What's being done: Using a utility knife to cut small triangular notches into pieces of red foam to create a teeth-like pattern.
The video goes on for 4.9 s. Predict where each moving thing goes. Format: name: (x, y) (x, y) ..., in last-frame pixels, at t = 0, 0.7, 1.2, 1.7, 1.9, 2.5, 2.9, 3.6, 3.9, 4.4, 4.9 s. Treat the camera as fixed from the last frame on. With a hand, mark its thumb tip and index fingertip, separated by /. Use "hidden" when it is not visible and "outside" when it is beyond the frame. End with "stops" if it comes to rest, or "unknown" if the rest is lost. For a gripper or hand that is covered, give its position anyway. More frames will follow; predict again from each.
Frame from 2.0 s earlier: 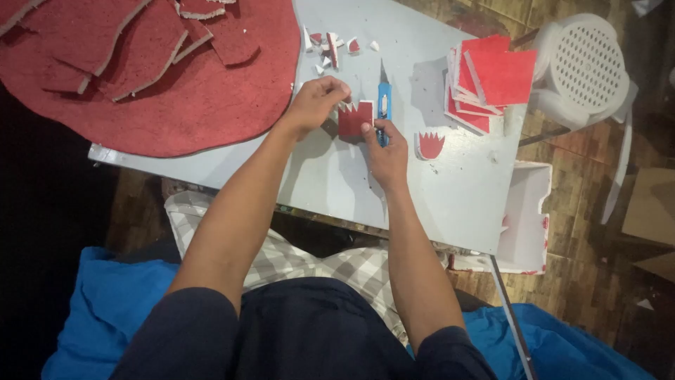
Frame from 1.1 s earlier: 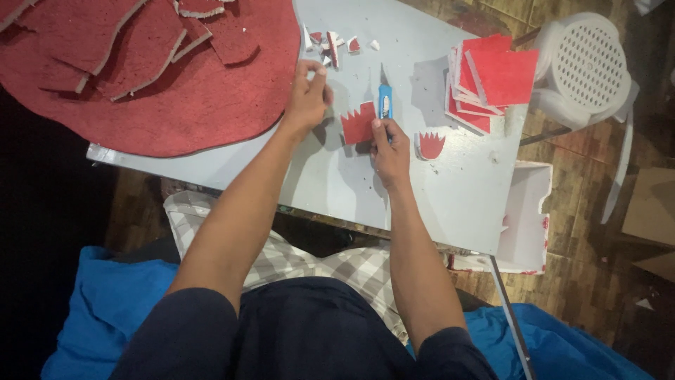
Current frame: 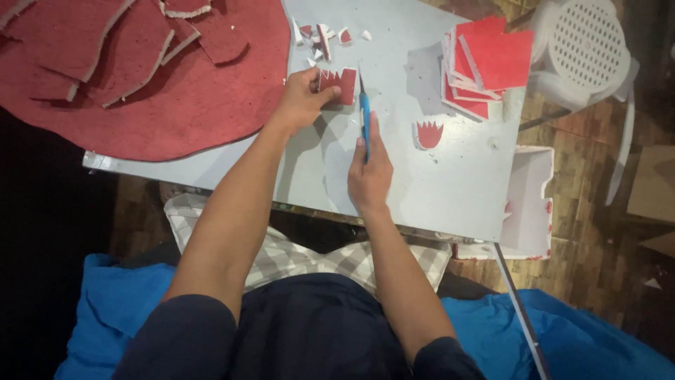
blue utility knife: (365, 114) (354, 114) (355, 114) (357, 111) (357, 109) (358, 108) (354, 101) (355, 101) (355, 105) (374, 114) (362, 114)
right hand: (362, 142)/(374, 115) (357, 143)/(362, 117) (359, 144)/(365, 116) (363, 149)/(366, 111) (362, 143)/(365, 108) (363, 142)/(365, 107) (363, 132)/(361, 97) (367, 131)/(363, 100) (363, 140)/(363, 107) (375, 142)/(388, 109) (363, 142)/(374, 108)

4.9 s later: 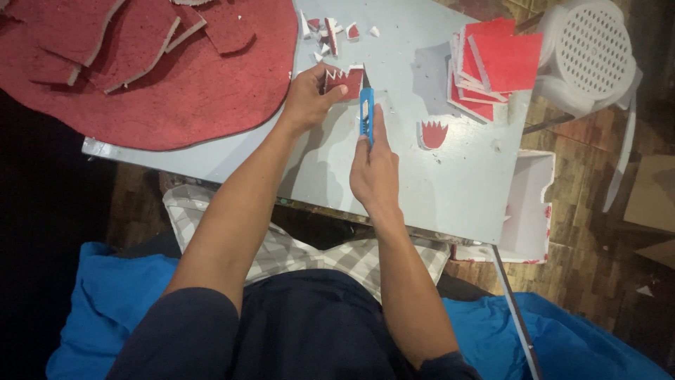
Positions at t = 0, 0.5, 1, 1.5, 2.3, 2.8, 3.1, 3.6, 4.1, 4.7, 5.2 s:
left hand: (345, 88)/(342, 81) (345, 91)/(345, 85) (346, 93)/(347, 85) (346, 92)/(345, 89) (343, 91)/(344, 88) (344, 94)/(346, 88) (343, 90)/(343, 86) (343, 94)/(346, 89) (346, 87)/(342, 88) (349, 92)/(341, 95) (350, 93)/(347, 92)
right hand: (368, 139)/(380, 105) (370, 139)/(382, 106) (372, 139)/(381, 107) (379, 124)/(381, 96) (380, 124)/(379, 94) (381, 121)/(379, 93) (382, 127)/(378, 98) (381, 119)/(375, 93) (376, 127)/(374, 94) stops

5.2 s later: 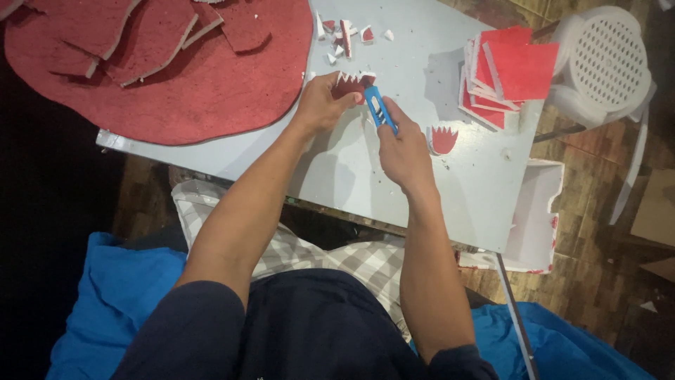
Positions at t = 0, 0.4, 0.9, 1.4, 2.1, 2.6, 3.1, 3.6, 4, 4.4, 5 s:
blue utility knife: (378, 107) (380, 110) (402, 104) (403, 113) (399, 113) (389, 118) (379, 119) (379, 117) (379, 114) (380, 106) (379, 108)
red foam piece with teeth: (352, 88) (351, 87) (350, 84) (332, 54) (359, 76) (354, 84) stops
left hand: (363, 95)/(360, 94) (362, 94)/(359, 95) (360, 91)/(351, 72) (337, 55)/(331, 55) (366, 78)/(358, 66) (360, 85)/(354, 85) (360, 84)/(354, 83) (363, 91)/(359, 83) stops
right hand: (389, 127)/(382, 99) (392, 132)/(383, 102) (400, 125)/(411, 104) (397, 138)/(404, 127) (396, 139)/(403, 125) (385, 146)/(398, 122) (379, 146)/(389, 122) (378, 145)/(388, 121) (377, 145)/(385, 116) (380, 138)/(387, 105) (383, 139)/(388, 108)

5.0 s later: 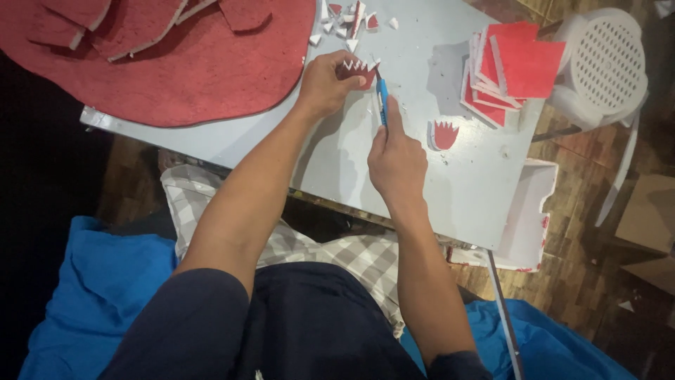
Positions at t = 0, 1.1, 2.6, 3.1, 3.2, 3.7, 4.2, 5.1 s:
blue utility knife: (382, 98) (380, 95) (379, 100) (379, 104) (380, 103) (374, 104) (371, 100) (369, 101)
right hand: (384, 131)/(391, 98) (384, 125)/(388, 94) (384, 127)/(387, 95) (387, 131)/(388, 100) (386, 129)/(387, 98) (378, 130)/(382, 100) (376, 123)/(378, 93) (371, 124)/(377, 96)

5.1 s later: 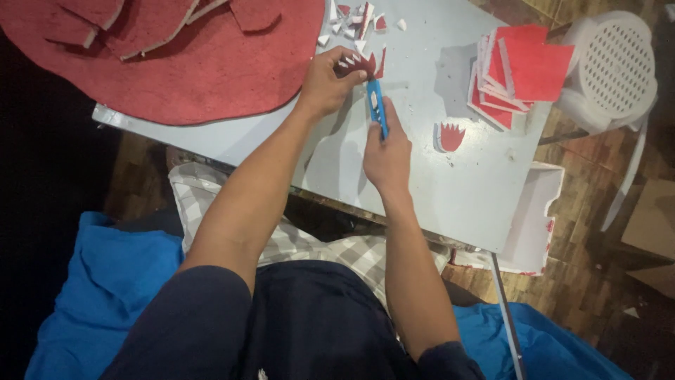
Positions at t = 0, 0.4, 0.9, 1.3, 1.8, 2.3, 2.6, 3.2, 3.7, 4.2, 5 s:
blue utility knife: (377, 102) (373, 119) (420, 109) (435, 113) (422, 109) (409, 108) (388, 111) (378, 102) stops
red foam piece with teeth: (358, 66) (358, 62) (361, 66) (398, 112) (372, 65) (375, 68) (381, 72) stops
long curved foam offcut: (382, 65) (382, 65) (382, 65) (364, 53) (343, 37) stops
left hand: (365, 73)/(362, 65) (368, 70)/(361, 59) (370, 68)/(364, 52) (403, 120)/(397, 112) (365, 72)/(370, 67) (363, 73)/(368, 66) (364, 77)/(364, 71) (363, 78)/(362, 71) (362, 79)/(363, 75) (362, 80)/(361, 78) (364, 79)/(363, 70)
right hand: (379, 125)/(385, 98) (375, 141)/(380, 117) (408, 125)/(423, 115) (417, 127)/(433, 120) (410, 131)/(418, 118) (403, 133)/(414, 114) (382, 140)/(399, 108) (378, 134)/(388, 97) (379, 130)/(385, 92) stops

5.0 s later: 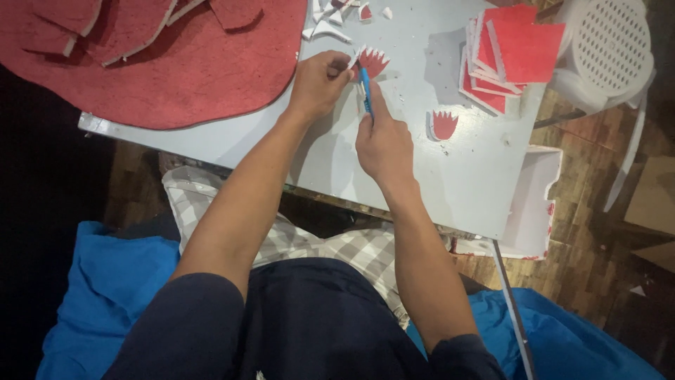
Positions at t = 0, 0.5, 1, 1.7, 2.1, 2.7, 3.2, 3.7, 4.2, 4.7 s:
blue utility knife: (365, 89) (365, 92) (365, 96) (365, 99) (362, 93) (367, 104) (407, 82) (398, 72) (398, 76) (383, 93)
red foam piece with teeth: (370, 63) (367, 63) (368, 64) (367, 63) (367, 66) (365, 62) (366, 56) (354, 85) (346, 56) (348, 57)
left hand: (351, 71)/(350, 61) (348, 71)/(348, 70) (347, 71)/(349, 73) (347, 71)/(348, 73) (345, 72)/(347, 74) (344, 67)/(346, 68) (350, 69)/(348, 62) (364, 88)/(364, 62) (351, 60)/(346, 42) (351, 60)/(351, 48)
right hand: (371, 118)/(371, 81) (370, 122)/(372, 86) (372, 128)/(372, 89) (372, 129)/(371, 91) (373, 126)/(365, 84) (381, 139)/(374, 101) (383, 100)/(387, 106) (366, 96)/(379, 100) (382, 107)/(384, 88) (384, 122)/(393, 88)

